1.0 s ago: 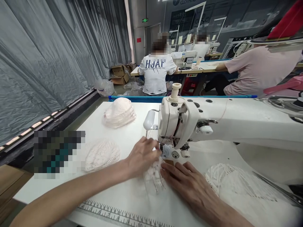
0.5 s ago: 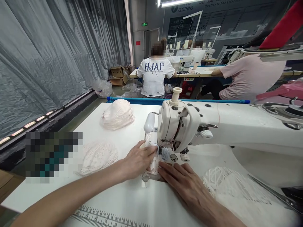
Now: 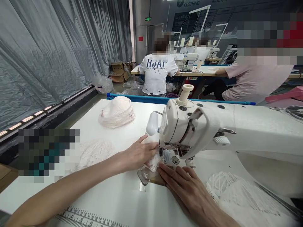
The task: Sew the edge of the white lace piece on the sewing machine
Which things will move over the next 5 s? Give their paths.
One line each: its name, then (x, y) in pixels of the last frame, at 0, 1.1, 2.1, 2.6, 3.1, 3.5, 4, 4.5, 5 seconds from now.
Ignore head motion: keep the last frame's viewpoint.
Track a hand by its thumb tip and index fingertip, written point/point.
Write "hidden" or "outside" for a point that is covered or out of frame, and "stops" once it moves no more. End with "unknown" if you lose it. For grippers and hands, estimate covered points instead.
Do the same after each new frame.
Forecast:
white lace piece: (152, 154) (152, 150) (150, 186) (129, 220) outside hidden outside outside outside
left hand: (152, 161)/(158, 158) (153, 166)/(154, 173) (159, 205)/(154, 196) outside outside unknown
right hand: (174, 181)/(158, 171) (169, 183)/(162, 172) (183, 177)/(176, 169) outside outside unknown

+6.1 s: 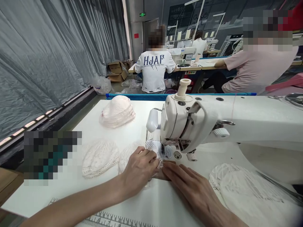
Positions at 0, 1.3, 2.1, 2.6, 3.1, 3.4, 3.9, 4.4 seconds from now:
white lace piece: (137, 159) (141, 145) (142, 142) (140, 142) (169, 195) (235, 198) (245, 197) (245, 197)
white lace piece: (244, 191) (244, 191) (244, 191) (244, 191) (251, 194) outside (170, 209) (170, 221)
left hand: (158, 164)/(157, 166) (158, 152)/(162, 153) (160, 154)/(161, 158) (155, 148)/(159, 144) outside outside (163, 200)/(158, 179) (167, 222)/(168, 207)
right hand: (175, 177)/(162, 170) (169, 172)/(162, 163) (168, 173)/(162, 162) (164, 175)/(163, 167) (258, 209)/(252, 207) unknown

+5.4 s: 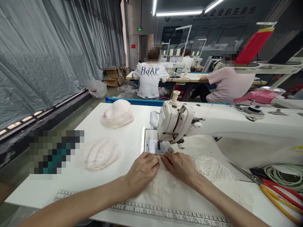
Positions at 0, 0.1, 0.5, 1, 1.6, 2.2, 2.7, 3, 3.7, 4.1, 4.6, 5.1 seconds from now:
white lace piece: (163, 184) (164, 182) (160, 172) (160, 159) (160, 153) (161, 151) (161, 151) (161, 151) (161, 151) (158, 145) (156, 142) (155, 140)
left hand: (156, 164)/(160, 166) (155, 163)/(159, 164) (156, 161)/(160, 154) (157, 150)/(159, 150) (166, 168)/(162, 156) (158, 156)/(160, 155) (153, 158)/(155, 165) (155, 163)/(155, 169) (159, 167)/(160, 166) (161, 157)/(161, 152) (159, 153)/(161, 150) (157, 151)/(158, 151)
right hand: (164, 155)/(169, 162) (164, 153)/(170, 158) (162, 167)/(163, 157) (164, 168)/(163, 156) (167, 160)/(164, 162) (167, 160)/(162, 157) (167, 164)/(161, 167) (168, 166)/(161, 168) (164, 171)/(162, 172) (165, 160)/(162, 150) (166, 160)/(162, 151) (166, 159)/(163, 152)

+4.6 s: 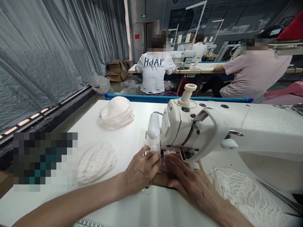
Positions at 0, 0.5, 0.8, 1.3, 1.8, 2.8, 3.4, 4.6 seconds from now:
white lace piece: (157, 150) (157, 147) (156, 144) (137, 175) (124, 201) (132, 195) (136, 171) (141, 146)
left hand: (161, 166)/(164, 161) (158, 163)/(160, 162) (157, 156)/(159, 155) (129, 203)/(138, 206) (156, 181)/(173, 169) (148, 165)/(153, 161) (151, 166)/(155, 167) (154, 150)/(154, 156)
right hand: (169, 179)/(165, 162) (169, 177)/(166, 164) (173, 169)/(168, 158) (167, 186)/(161, 180) (172, 202)/(160, 199) (167, 185)/(158, 181) (172, 181)/(161, 177) (165, 178)/(162, 166)

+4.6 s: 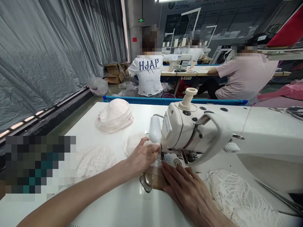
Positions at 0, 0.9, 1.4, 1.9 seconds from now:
white lace piece: (141, 149) (141, 147) (138, 144) (138, 199)
left hand: (155, 153)/(154, 160) (158, 167)/(164, 167) (139, 162)/(138, 158) outside
right hand: (167, 182)/(163, 169) (168, 185)/(163, 170) (174, 176)/(169, 169) outside/(147, 225)

